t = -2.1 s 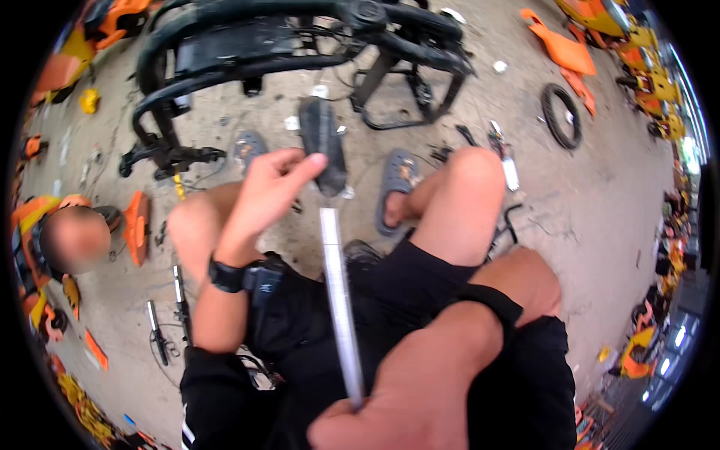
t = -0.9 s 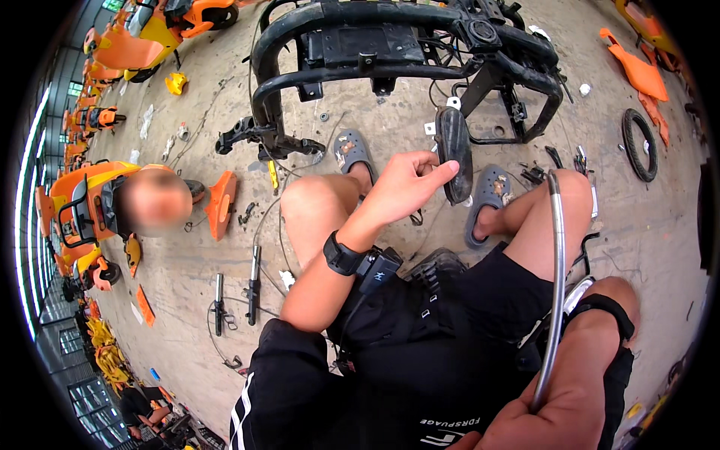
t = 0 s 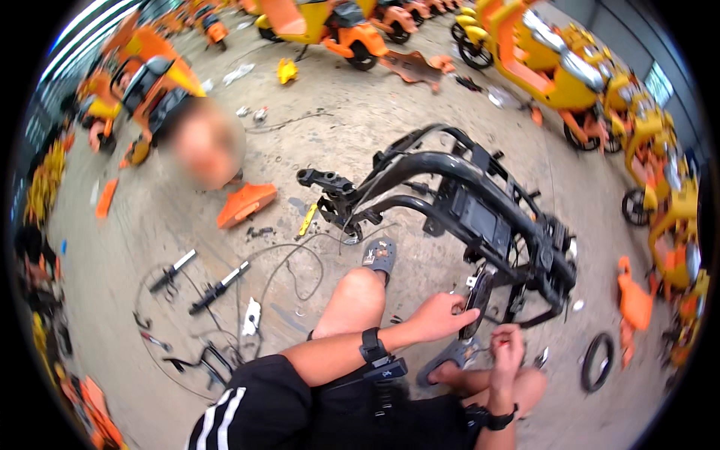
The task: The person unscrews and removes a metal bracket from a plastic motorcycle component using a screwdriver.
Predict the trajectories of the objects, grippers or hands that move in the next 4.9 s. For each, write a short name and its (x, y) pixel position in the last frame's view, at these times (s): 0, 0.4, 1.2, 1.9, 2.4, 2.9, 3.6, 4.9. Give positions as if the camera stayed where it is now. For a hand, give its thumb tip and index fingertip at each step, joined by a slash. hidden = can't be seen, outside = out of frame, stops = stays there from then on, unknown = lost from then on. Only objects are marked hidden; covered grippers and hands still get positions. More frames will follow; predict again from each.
black oval plastic component with white bracket: (477, 301) (477, 298) (465, 300) (458, 299) (457, 295) (439, 274) (460, 304) (444, 286)
left hand: (477, 312)/(459, 316) (477, 308)/(460, 311) (462, 304)/(444, 311) (456, 306)/(437, 312) (453, 304)/(436, 304) (447, 294)/(437, 291) (461, 283)/(468, 295) (448, 270)/(451, 278)
right hand: (498, 342)/(496, 335) (455, 305)/(453, 301) (429, 337)/(431, 338) (414, 344)/(417, 347) (442, 329)/(442, 330) (512, 330)/(502, 332) (509, 336)/(498, 336) (418, 355)/(410, 357)

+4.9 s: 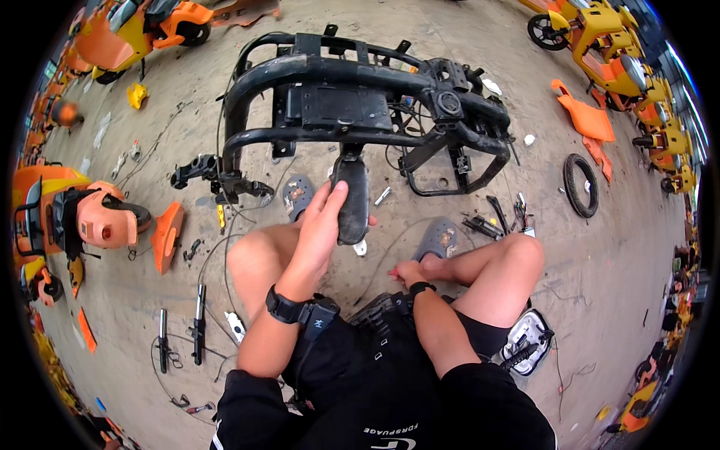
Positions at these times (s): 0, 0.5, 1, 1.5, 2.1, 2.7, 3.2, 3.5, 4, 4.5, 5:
black oval plastic component with white bracket: (351, 200) (345, 206) (352, 205) (360, 205) (355, 198) (372, 196) (353, 196) (346, 191) (339, 187) (328, 195) (345, 203)
red-handled screwdriver: hidden hidden hidden hidden (418, 233) (437, 222) (448, 219) (451, 215) (429, 239) (418, 250) (416, 232)
left hand: (341, 182)/(355, 187) (339, 191)/(349, 190) (346, 193)/(356, 190) (356, 191)/(364, 192) (356, 191)/(348, 186) (351, 180)/(372, 181) (338, 181)/(355, 185) (328, 178)/(350, 177) (323, 172)/(343, 173) (308, 183)/(334, 181) (312, 184)/(351, 186)
right hand: (398, 267)/(391, 274) (393, 260)/(385, 266) (396, 259)/(389, 264) (389, 256)/(385, 264) (426, 234)/(417, 240) (453, 222)/(442, 233) (459, 219)/(448, 226) (466, 218)/(455, 226) (427, 216)/(430, 220) (416, 245)/(412, 246) (411, 234)/(415, 235)

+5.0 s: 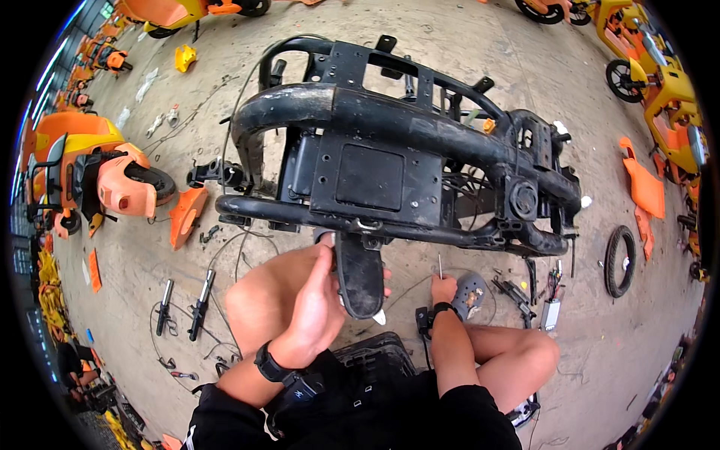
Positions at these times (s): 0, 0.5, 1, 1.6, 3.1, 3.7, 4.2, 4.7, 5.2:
black oval plastic component with white bracket: (359, 273) (395, 279) (435, 268) (481, 230) (452, 332) (454, 329) (456, 326) (455, 326) (464, 326)
red-handled screwdriver: (441, 273) hidden hidden hidden (526, 300) stops
left hand: (325, 245)/(372, 251) (372, 250)/(395, 259) (428, 248)/(438, 240) (483, 245)/(470, 224) (455, 311)/(471, 311) (459, 319)/(471, 311) (461, 318)/(471, 310) (458, 318)/(467, 307) (463, 330)/(473, 310)
right hand: (436, 275)/(440, 275) (436, 272)/(444, 275) (458, 299)/(469, 295) (515, 304)/(516, 302) (495, 304)/(494, 292) (493, 302)/(496, 291) (494, 301)/(495, 290) (494, 301)/(495, 290) (495, 311)/(495, 291)

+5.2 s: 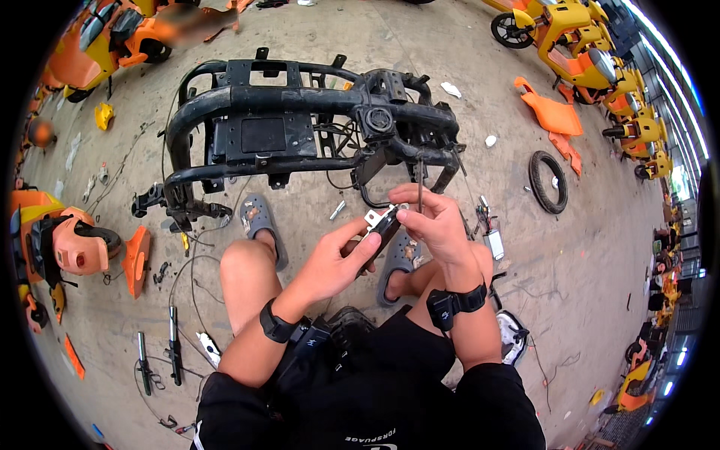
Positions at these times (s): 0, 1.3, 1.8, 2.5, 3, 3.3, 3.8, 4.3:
black oval plastic component with white bracket: (379, 236) (369, 246) (369, 246) (338, 224) (333, 225) (335, 226) (329, 229) (313, 225)
red-handled screwdriver: (421, 196) (416, 192) (418, 194) (392, 206) (411, 183) (417, 196) (383, 215) (375, 200)
left hand: (377, 236)/(384, 224) (364, 227)/(380, 238) (350, 218)/(381, 237) (320, 206)/(351, 210) (316, 206)/(345, 209) (315, 207)/(345, 209) (306, 208)/(341, 209) (284, 208)/(327, 198)
right hand: (398, 213)/(393, 200) (396, 205)/(384, 197) (426, 190)/(405, 188) (399, 217)/(399, 203) (415, 196)/(410, 186) (423, 187)/(409, 182) (383, 208)/(373, 207) (383, 204)/(377, 189)

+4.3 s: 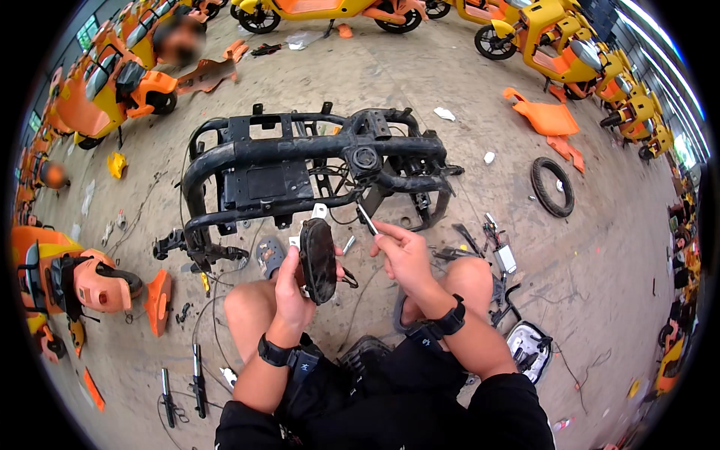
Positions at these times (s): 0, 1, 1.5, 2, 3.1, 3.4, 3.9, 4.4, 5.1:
red-handled screwdriver: (374, 232) (381, 233) (380, 224) (391, 231) (381, 226) (381, 231) (390, 246) (388, 217) (396, 213)
right hand: (380, 234)/(374, 221) (385, 231)/(373, 222) (383, 231)/(377, 219) (388, 228)/(380, 219) (386, 226)/(376, 223) (385, 228)/(371, 227) (389, 233)/(374, 234) (394, 219)/(386, 213) (399, 216)/(393, 208)

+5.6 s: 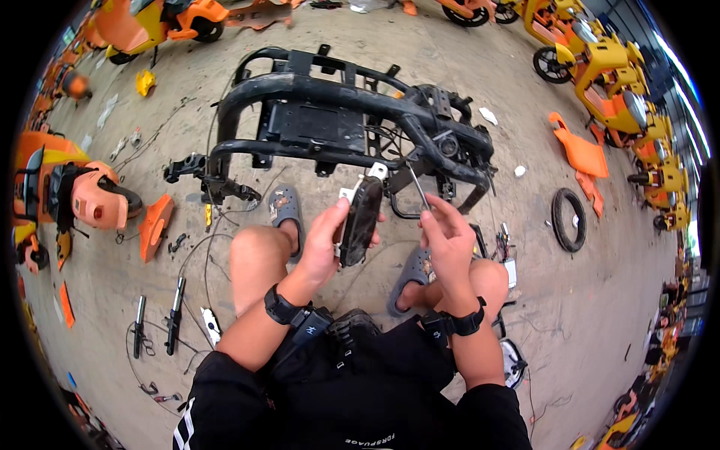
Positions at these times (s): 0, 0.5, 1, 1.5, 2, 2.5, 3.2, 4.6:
black oval plastic component with white bracket: (360, 219) (357, 257) (363, 276) (362, 273) (364, 270) (347, 232) (356, 224) (348, 220)
red-handled screwdriver: (425, 204) (383, 195) (387, 204) (392, 214) (398, 212) (404, 210) (422, 234) (419, 211)
left hand: (338, 196)/(376, 205) (341, 239)/(379, 245) (353, 262)/(388, 265) (351, 259)/(386, 263) (354, 254)/(387, 257) (323, 200)/(372, 208) (346, 215)/(367, 201) (348, 221)/(349, 193)
right hand: (428, 213)/(428, 195) (386, 216)/(382, 205) (376, 232)/(370, 223) (384, 221)/(376, 224) (419, 212)/(410, 196) (414, 216)/(409, 206) (424, 244)/(427, 233) (461, 214)/(448, 193)

